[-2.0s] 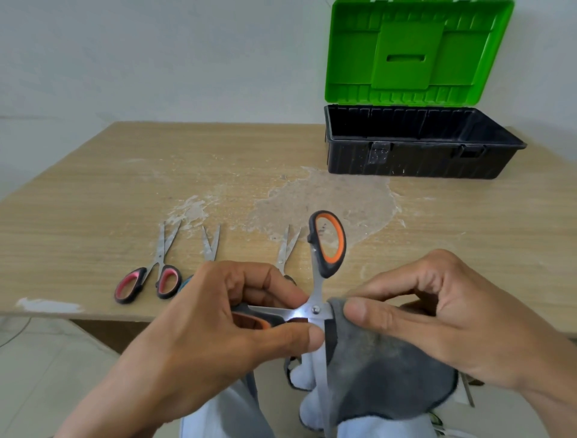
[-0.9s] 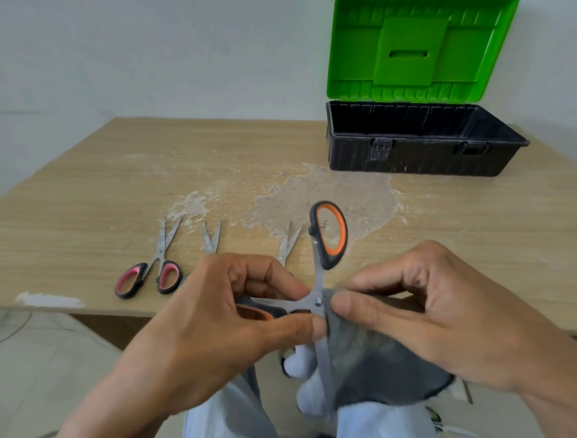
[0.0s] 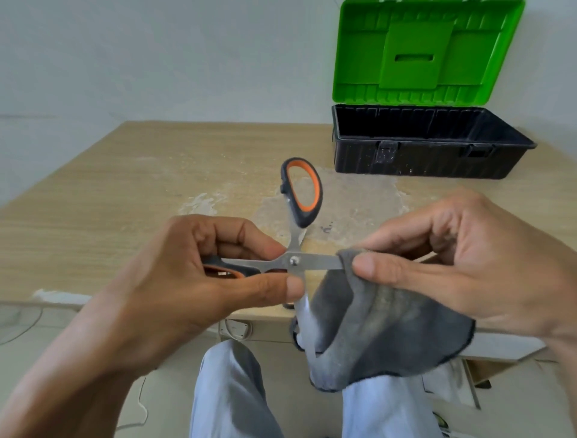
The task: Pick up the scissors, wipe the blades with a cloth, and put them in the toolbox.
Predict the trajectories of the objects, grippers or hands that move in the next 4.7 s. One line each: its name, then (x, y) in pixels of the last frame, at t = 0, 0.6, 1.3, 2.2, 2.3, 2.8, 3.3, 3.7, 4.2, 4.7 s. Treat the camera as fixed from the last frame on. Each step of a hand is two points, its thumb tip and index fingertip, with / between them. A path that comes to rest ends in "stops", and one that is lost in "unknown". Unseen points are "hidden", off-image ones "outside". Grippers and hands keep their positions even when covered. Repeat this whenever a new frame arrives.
orange-and-black scissors: (294, 261) (311, 275) (292, 272) (299, 285) (300, 285) (311, 289) (305, 283) (277, 272) (283, 272) (286, 276)
gray-and-green cloth: (386, 321) (389, 344) (388, 334) (407, 356) (414, 341) (380, 360) (390, 358) (424, 342) (417, 325) (420, 317)
left hand: (321, 303)/(295, 269) (343, 312)/(309, 277) (319, 316)/(297, 286) (318, 330)/(304, 301) (319, 325)/(302, 297) (334, 335)/(315, 301) (341, 329)/(308, 299) (293, 330)/(274, 289) (303, 327)/(285, 289) (313, 338)/(286, 295)
right hand: (356, 267)/(332, 265) (361, 284)/(331, 282) (391, 259)/(359, 266) (386, 277)/(389, 312) (392, 268)/(385, 301) (336, 292)/(352, 326) (364, 284)/(353, 314) (423, 268)/(403, 289) (411, 259)/(389, 273) (424, 242)/(402, 274)

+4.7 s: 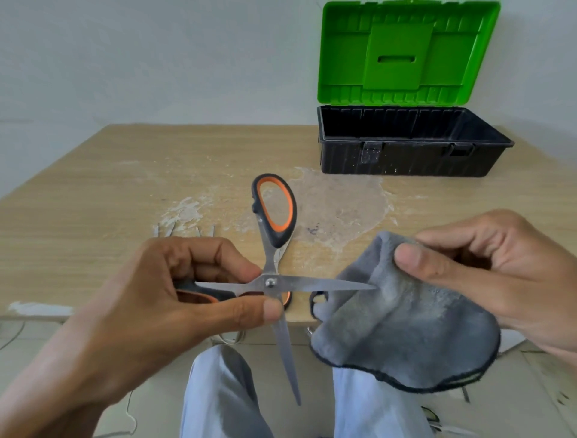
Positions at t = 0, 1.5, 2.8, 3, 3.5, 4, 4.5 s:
orange-and-black scissors: (270, 283) (291, 284) (289, 257) (291, 261) (282, 253) (267, 257) (277, 257)
gray-and-green cloth: (404, 318) (394, 347) (402, 343) (404, 343) (400, 342) (402, 322) (406, 319)
left hand: (298, 344)/(271, 301) (304, 323)/(301, 283) (286, 285)/(293, 251) (251, 288)/(297, 261) (298, 290)/(272, 256) (283, 291)/(280, 275) (289, 282)/(287, 282)
right hand: (405, 244)/(386, 276) (372, 271)/(360, 290) (394, 265)/(384, 284) (398, 264)/(383, 282) (392, 274)/(376, 287) (449, 269)/(394, 260) (420, 262)/(378, 255)

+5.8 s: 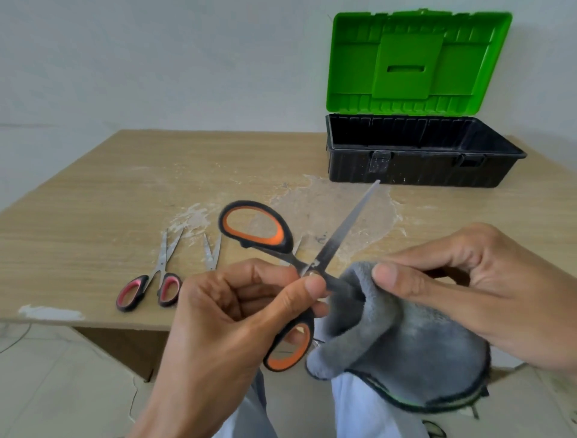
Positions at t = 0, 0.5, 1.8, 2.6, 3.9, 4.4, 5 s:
orange-and-black scissors: (312, 269) (309, 272) (287, 280) (286, 285) (308, 332) (307, 327) (292, 330)
gray-and-green cloth: (406, 340) (387, 321) (350, 349) (360, 356) (400, 342) (373, 368) (371, 374)
left hand: (330, 294)/(320, 297) (326, 293)/(319, 301) (300, 288)/(301, 302) (298, 292)/(293, 310) (325, 348)/(308, 350) (326, 338)/(309, 345) (306, 341)/(289, 352)
right hand: (382, 282)/(345, 287) (369, 249)/(347, 277) (326, 293)/(322, 319) (334, 307)/(344, 341) (393, 303)/(365, 301) (349, 327)/(351, 345) (347, 314)/(351, 342)

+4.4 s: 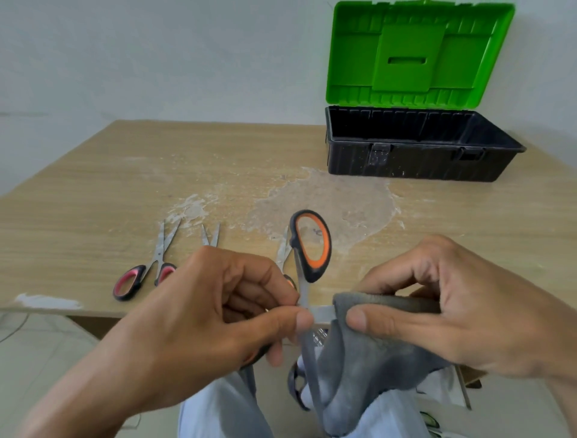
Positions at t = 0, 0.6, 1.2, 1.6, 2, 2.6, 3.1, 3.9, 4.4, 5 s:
orange-and-black scissors: (305, 313) (289, 317) (288, 315) (305, 322) (314, 323) (305, 321) (306, 322) (299, 293) (296, 277) (294, 216)
gray-and-green cloth: (370, 354) (370, 355) (400, 354) (371, 359) (363, 356) (372, 348) (381, 337) (407, 331) (409, 310) (419, 280)
left hand: (323, 324)/(306, 332) (303, 327)/(286, 338) (298, 340)/(281, 340) (316, 345)/(301, 342) (327, 349)/(314, 350) (311, 344)/(303, 337) (309, 348)/(303, 344) (306, 321)/(299, 315) (300, 302)/(294, 298) (297, 225)/(294, 227)
right hand: (346, 313)/(348, 332) (345, 301)/(348, 329) (364, 293)/(368, 317) (323, 305)/(330, 323) (320, 313)/(328, 329) (342, 302)/(343, 320) (363, 281)/(347, 300) (369, 268)/(357, 279) (372, 253)/(362, 267) (406, 202)/(389, 217)

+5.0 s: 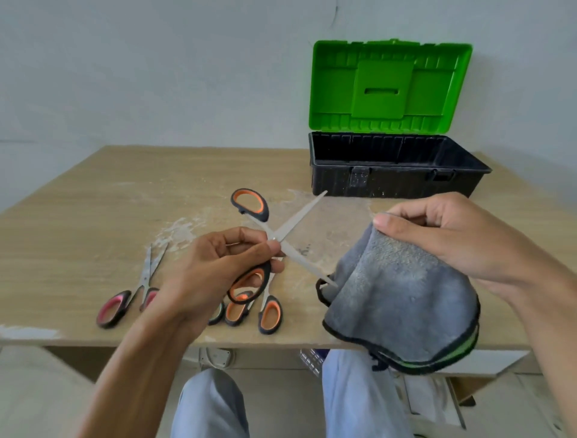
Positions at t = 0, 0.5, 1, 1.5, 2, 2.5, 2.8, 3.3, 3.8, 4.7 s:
orange-and-black scissors: (275, 238) (300, 208) (316, 175) (350, 151) (391, 142) (434, 125) (428, 139) (393, 166) hidden hidden
left hand: (278, 247)/(275, 249) (306, 210)/(310, 221) (307, 171)/(309, 181) (338, 167)/(333, 221) (380, 148)/(385, 200) (412, 121)/(403, 164) (370, 154)/(356, 161) (364, 158)/(349, 175) stops
right hand: (376, 224)/(364, 237) (378, 208)/(374, 203) (341, 212)/(336, 217) (368, 186)/(361, 188) (406, 162)/(401, 156) (432, 133)/(430, 133) (432, 140)/(430, 144) (398, 169)/(407, 171) (400, 167)/(410, 165) (396, 154)/(420, 169)

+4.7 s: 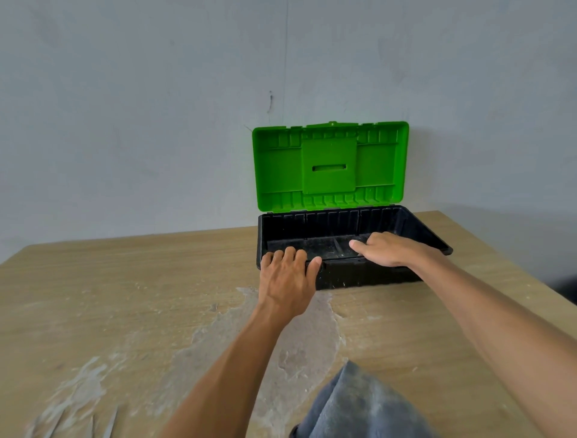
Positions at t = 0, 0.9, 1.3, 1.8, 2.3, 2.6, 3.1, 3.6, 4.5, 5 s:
gray-and-green cloth: (361, 409) (361, 409) (361, 409) (361, 409) (361, 409) (361, 409) (361, 409) (372, 436) outside outside
left hand: (315, 256)/(301, 269) (194, 322)/(194, 302) outside outside outside outside outside outside outside outside
right hand: (351, 238)/(379, 257) (253, 304)/(270, 307) outside outside outside outside outside outside (348, 411)/(344, 422) (303, 398)/(275, 434)

